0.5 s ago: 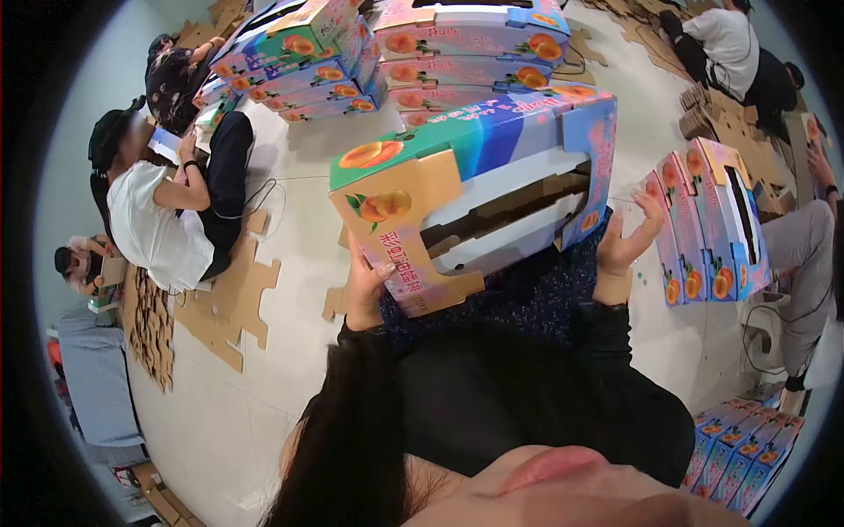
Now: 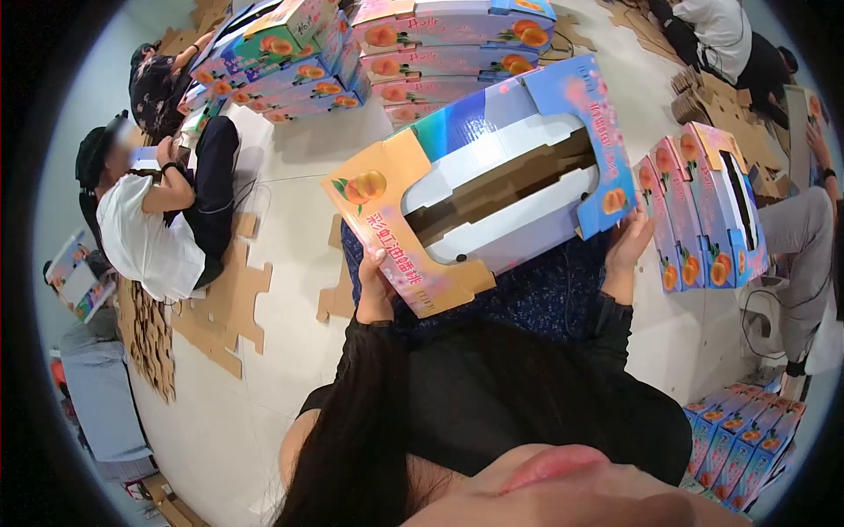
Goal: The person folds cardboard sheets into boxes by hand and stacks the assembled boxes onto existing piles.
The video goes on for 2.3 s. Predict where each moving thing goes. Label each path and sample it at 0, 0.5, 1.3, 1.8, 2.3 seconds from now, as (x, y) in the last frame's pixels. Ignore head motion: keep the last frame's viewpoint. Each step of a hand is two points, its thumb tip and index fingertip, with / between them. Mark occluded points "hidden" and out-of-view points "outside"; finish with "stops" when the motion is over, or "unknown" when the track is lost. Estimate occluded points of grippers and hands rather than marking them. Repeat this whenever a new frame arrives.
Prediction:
colorful peach-print cardboard box: (481, 188) (450, 179) (311, 222) (281, 270) (279, 266)
left hand: (377, 251)/(390, 225) (326, 261)/(342, 241) (285, 302)/(292, 288) (275, 325)/(270, 324) (346, 207)/(334, 193)
right hand: (652, 211)/(632, 193) (655, 207)/(608, 171) (365, 155)/(378, 122) (337, 238)/(337, 226) (417, 212)/(408, 200)

